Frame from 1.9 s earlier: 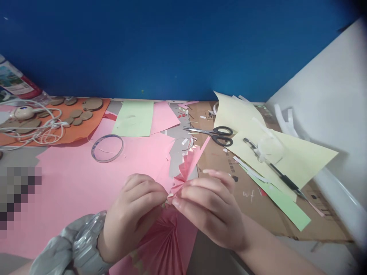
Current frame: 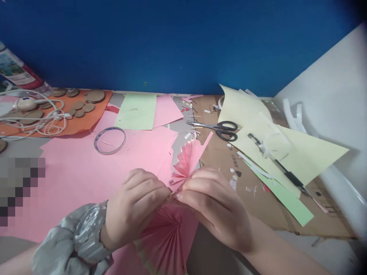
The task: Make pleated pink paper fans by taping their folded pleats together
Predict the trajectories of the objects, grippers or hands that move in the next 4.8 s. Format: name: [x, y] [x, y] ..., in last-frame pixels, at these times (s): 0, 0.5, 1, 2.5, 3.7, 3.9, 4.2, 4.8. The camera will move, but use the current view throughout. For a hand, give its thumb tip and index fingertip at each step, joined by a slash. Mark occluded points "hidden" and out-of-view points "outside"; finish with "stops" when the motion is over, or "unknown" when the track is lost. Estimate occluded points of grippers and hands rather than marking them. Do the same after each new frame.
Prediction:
pleated pink paper fan with yellow-green edge: [164, 237] [165, 234] [166, 233] [178, 231] [176, 227] [177, 226] [174, 228] [172, 231]
left hand: [161, 195]/[172, 196] [161, 191]/[169, 192] [161, 192]/[169, 192] [163, 188]/[168, 190] [161, 192]/[164, 200] stops
right hand: [186, 198]/[179, 201] [189, 198]/[174, 198] [185, 193]/[175, 195] [180, 191]/[175, 196] [182, 194]/[172, 193] [180, 191]/[173, 192] [177, 192]/[172, 194] [177, 189]/[174, 194]

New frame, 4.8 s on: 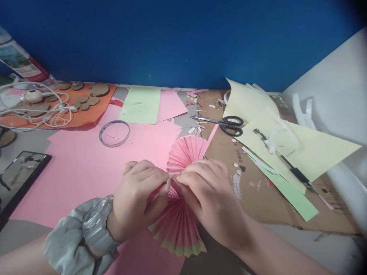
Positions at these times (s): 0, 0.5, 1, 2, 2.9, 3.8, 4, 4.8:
pleated pink paper fan with yellow-green edge: [177, 219] [177, 220] [177, 220] [176, 221] [167, 225] [123, 237] [118, 237] [118, 237]
pleated pink paper fan with yellow-green edge and handle strip: [186, 154] [186, 154] [186, 154] [186, 154] [186, 154] [186, 154] [184, 151] [190, 168]
left hand: [165, 182]/[168, 190] [167, 181]/[170, 189] [167, 182]/[170, 189] [167, 182]/[168, 190] [158, 175]/[157, 186] [145, 177]/[147, 182] [143, 168]/[150, 175] [186, 129]/[180, 135]
right hand: [182, 180]/[179, 185] [182, 177]/[181, 182] [181, 177]/[177, 177] [183, 172]/[179, 174] [183, 174]/[179, 164] [202, 162]/[199, 152] [210, 155]/[202, 151] unknown

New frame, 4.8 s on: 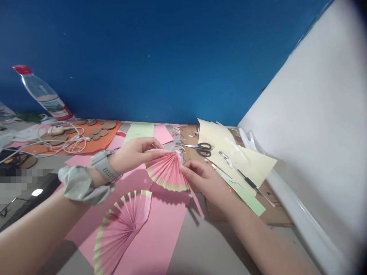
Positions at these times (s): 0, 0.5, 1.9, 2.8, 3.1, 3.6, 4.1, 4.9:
pleated pink paper fan with yellow-green edge and handle strip: [168, 170] [179, 175] [170, 173] [168, 173] [168, 188] [176, 177] [173, 154] [152, 157]
left hand: [167, 151]/[166, 155] [185, 169]/[180, 175] [167, 164]/[168, 160] [166, 165]/[165, 161] [171, 178]/[173, 174] [173, 193]/[174, 200] [172, 170]/[173, 172] [174, 180]/[172, 199]

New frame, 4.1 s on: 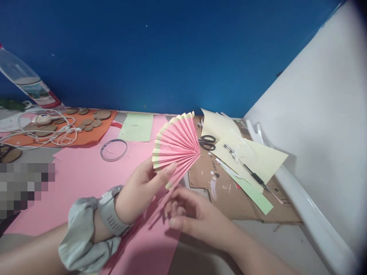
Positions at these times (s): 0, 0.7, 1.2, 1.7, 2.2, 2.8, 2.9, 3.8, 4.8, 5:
pleated pink paper fan with yellow-green edge and handle strip: [177, 147] [149, 151] [147, 162] [151, 163] [152, 158] [162, 158] [161, 158] [157, 163] [163, 163] [163, 163]
left hand: [174, 167]/[175, 168] [177, 178]/[174, 199] [177, 185]/[176, 197] [181, 188]/[175, 210] [178, 186]/[169, 206] [175, 191]/[170, 196] [175, 191]/[171, 197] [173, 192]/[170, 199] stops
right hand: [168, 225]/[165, 211] [185, 194]/[183, 178] [186, 195]/[181, 193] [188, 196]/[185, 200] [192, 196]/[188, 197] [184, 195]/[182, 195] [183, 195]/[180, 196] [183, 192]/[176, 185] [186, 192]/[172, 183] [186, 192]/[172, 182]

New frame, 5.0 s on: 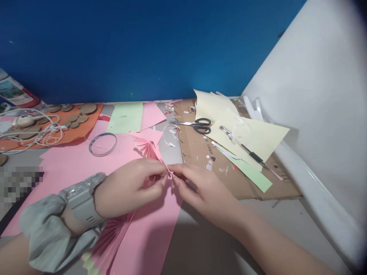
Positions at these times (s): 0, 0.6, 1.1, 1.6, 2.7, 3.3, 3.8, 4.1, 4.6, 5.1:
left hand: [161, 180]/[157, 190] [159, 183]/[155, 190] [162, 186]/[160, 194] [162, 189]/[158, 196] [161, 189]/[161, 196] [161, 191]/[161, 201] [161, 193]/[163, 204] [164, 192]/[166, 202] [165, 177]/[165, 182] [165, 178]/[163, 184]
right hand: [176, 179]/[160, 170] [176, 180]/[162, 174] [177, 181]/[166, 178] [177, 181]/[164, 179] [176, 187]/[169, 180] [174, 182]/[169, 183] [177, 185]/[169, 184] [178, 181]/[170, 180] [176, 181]/[169, 171] [176, 179]/[168, 171]

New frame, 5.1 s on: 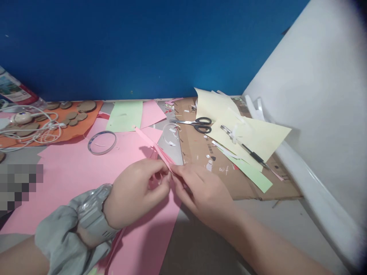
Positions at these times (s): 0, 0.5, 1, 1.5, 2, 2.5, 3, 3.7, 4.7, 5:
pleated pink paper fan with yellow-green edge and handle strip: [155, 150] [156, 154] [156, 155] [160, 160] [163, 157] [165, 172] [167, 176] [165, 173] [181, 183] [180, 182]
left hand: [165, 178]/[164, 183] [164, 179]/[164, 187] [165, 179]/[163, 188] [159, 186]/[159, 194] [165, 186]/[162, 194] [159, 192]/[158, 198] [164, 195]/[161, 204] [156, 167]/[158, 158] [162, 167]/[167, 177] [162, 170]/[168, 179]
right hand: [177, 179]/[169, 171] [178, 179]/[171, 178] [181, 177]/[172, 175] [182, 181]/[170, 182] [176, 186]/[171, 176] [179, 184]/[174, 188] [180, 185]/[173, 189] [186, 166]/[172, 168] [187, 156]/[178, 146] [187, 156]/[180, 142]

